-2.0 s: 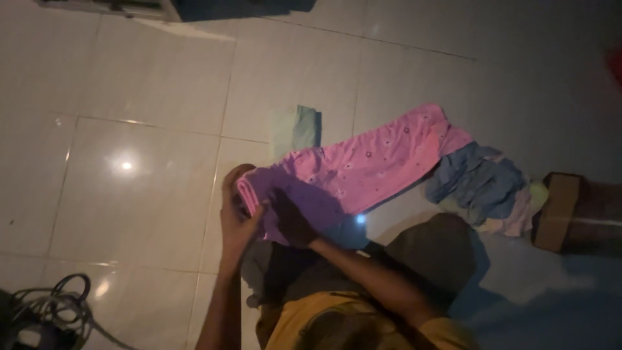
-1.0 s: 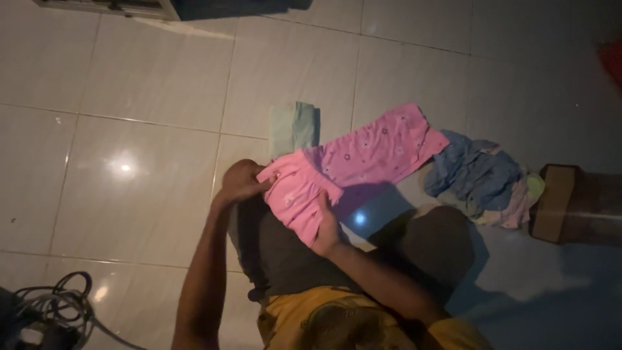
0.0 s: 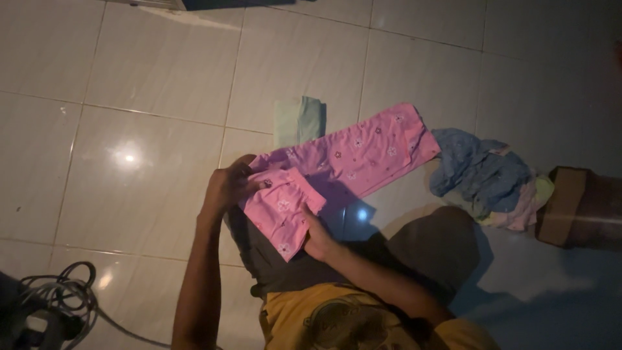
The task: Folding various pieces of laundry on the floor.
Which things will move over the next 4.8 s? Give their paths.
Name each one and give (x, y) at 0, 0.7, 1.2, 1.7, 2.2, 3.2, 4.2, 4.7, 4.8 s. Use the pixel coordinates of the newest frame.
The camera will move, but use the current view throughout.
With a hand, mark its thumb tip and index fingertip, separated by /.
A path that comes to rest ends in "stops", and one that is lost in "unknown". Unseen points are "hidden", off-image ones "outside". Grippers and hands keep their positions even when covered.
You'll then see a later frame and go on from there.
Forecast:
pink floral pants: (330, 173) (332, 172) (328, 173) (323, 168) (326, 173) (325, 179) (300, 197) stops
left hand: (262, 186)/(252, 161) (263, 184)/(253, 159) (258, 199)/(221, 186) (241, 200)/(226, 196) (244, 196)/(239, 200) (267, 185)/(270, 153) (245, 188)/(247, 175) (256, 197)/(258, 171) (253, 198)/(251, 171)
right hand: (304, 204)/(286, 204) (265, 232)/(264, 195) (268, 236)/(268, 196) (272, 244)/(267, 208) (265, 218)/(263, 184) (311, 211)/(304, 196) (289, 234)/(275, 232) (288, 250)/(284, 242) (295, 249)/(290, 249)

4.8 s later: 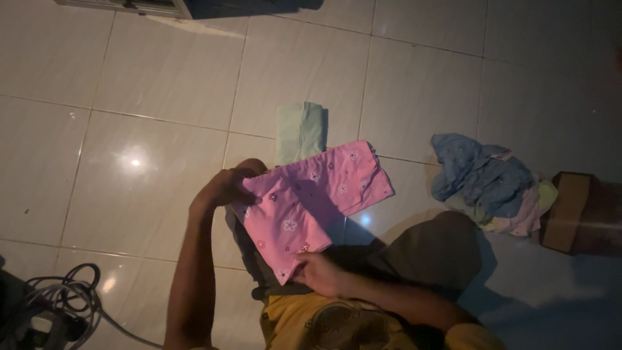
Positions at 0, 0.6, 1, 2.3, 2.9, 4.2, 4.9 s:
pink floral pants: (303, 202) (310, 202) (306, 200) (297, 197) (292, 202) (273, 200) (272, 202)
left hand: (256, 203)/(255, 176) (257, 202)/(249, 171) (261, 215)/(235, 216) (302, 217)/(285, 186) (272, 200)/(256, 194) (237, 196)/(213, 186) (273, 198)/(258, 174)
right hand: (297, 254)/(291, 254) (264, 215)/(271, 179) (268, 218)/(272, 183) (309, 188)/(285, 187) (311, 191)/(289, 192) (287, 195)/(281, 195) (279, 191)/(278, 184)

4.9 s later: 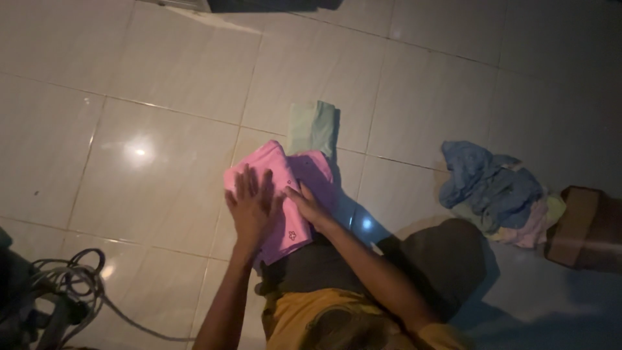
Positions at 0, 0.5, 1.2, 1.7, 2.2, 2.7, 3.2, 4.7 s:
pink floral pants: (279, 199) (280, 197) (279, 198) (281, 199) (274, 198) (267, 201) (283, 186) (267, 196)
left hand: (280, 195)/(266, 170) (286, 201)/(266, 171) (270, 185)/(253, 163) (251, 155)/(238, 153) (248, 198)/(245, 188) (243, 194)/(235, 178) (272, 180)/(263, 157) (262, 190)/(254, 174)
right hand: (286, 188)/(284, 181) (286, 195)/(292, 179) (276, 199)/(282, 171) (278, 213)/(287, 181) (273, 212)/(278, 180) (272, 196)/(268, 187) (304, 167)/(276, 169) (259, 180)/(255, 156)

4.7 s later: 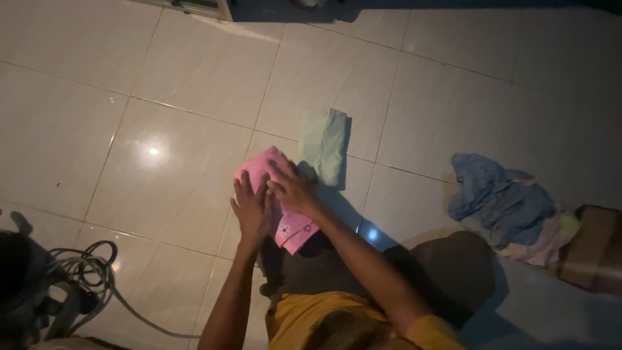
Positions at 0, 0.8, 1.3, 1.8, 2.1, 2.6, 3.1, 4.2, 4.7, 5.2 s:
pink floral pants: (277, 199) (283, 201) (276, 200) (288, 207) (312, 202) (328, 181) (327, 155) (327, 152) (328, 152) (328, 158)
left hand: (273, 194)/(266, 177) (266, 178)/(250, 162) (271, 206)/(250, 199) (275, 203)/(258, 188) (299, 196)/(299, 177) (317, 177)/(314, 154) (320, 160)/(318, 133) (319, 168)/(316, 144) (322, 167)/(317, 144) (325, 171)/(320, 145)
right hand: (270, 183)/(268, 160) (285, 207)/(294, 174) (280, 212)/(282, 185) (304, 208)/(313, 188) (331, 201)/(326, 189) (343, 174)/(344, 161) (339, 167)/(355, 145) (320, 147)/(331, 124) (321, 144)/(329, 120) (339, 197)/(335, 179)

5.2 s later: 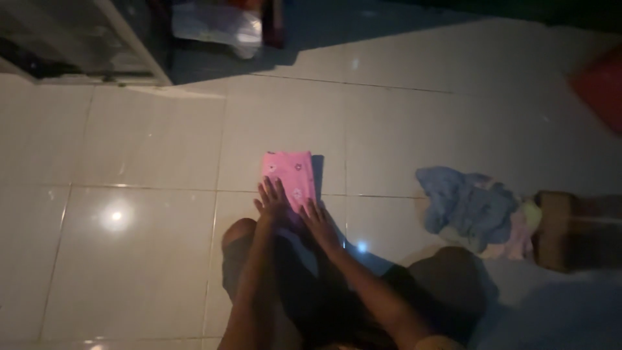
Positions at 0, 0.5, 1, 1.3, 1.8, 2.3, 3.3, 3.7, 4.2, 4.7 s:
pink floral pants: (289, 185) (302, 179) (303, 177) (308, 183) stops
blue shirt: (466, 206) (466, 206) (466, 206) (463, 194) (474, 191) (384, 197) (356, 195) (342, 193) (335, 189) (369, 174)
left hand: (289, 198)/(278, 174) (306, 196)/(278, 166) (286, 174)/(261, 174) (287, 188)/(261, 181) (297, 184)/(285, 164) (350, 215)/(351, 209) (323, 189)/(319, 197) (307, 166)/(305, 171) (292, 171)/(296, 182) (285, 144)/(294, 152)
right hand: (308, 220)/(300, 204) (316, 228)/(312, 206) (407, 201)/(421, 182) (425, 207)/(427, 199) (461, 184)/(466, 181) (350, 216)/(354, 203) (397, 195)/(392, 194) (384, 213)/(385, 213) (358, 203)/(359, 199) (418, 161)/(420, 153)

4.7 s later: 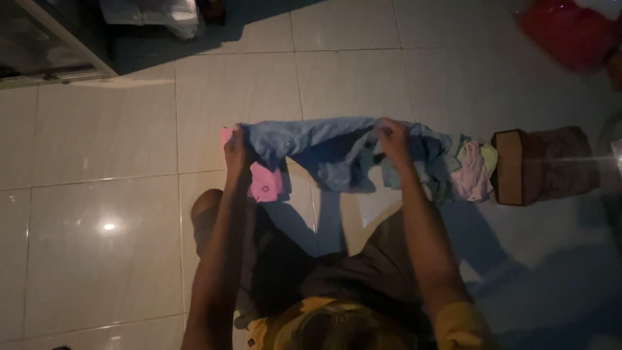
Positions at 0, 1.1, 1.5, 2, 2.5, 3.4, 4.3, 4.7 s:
pink floral pants: (258, 173) (254, 157) (202, 169) (182, 168) (187, 157) stops
blue shirt: (321, 146) (330, 160) (333, 160) (337, 161) (330, 159) (337, 150) (320, 84) (326, 81)
left hand: (237, 128)/(249, 135) (247, 154)/(227, 147) (203, 172)/(181, 166) (212, 177)/(183, 155) (222, 169)/(205, 154) (282, 143)/(288, 128) (228, 58)/(232, 36) (232, 60)/(231, 43)
right hand: (377, 128)/(379, 120) (342, 158)/(343, 155) (340, 167)/(341, 163) (341, 171)/(342, 165) (336, 166)/(335, 164) (369, 119)/(369, 120) (412, 70)/(407, 56) (428, 64)/(428, 52)

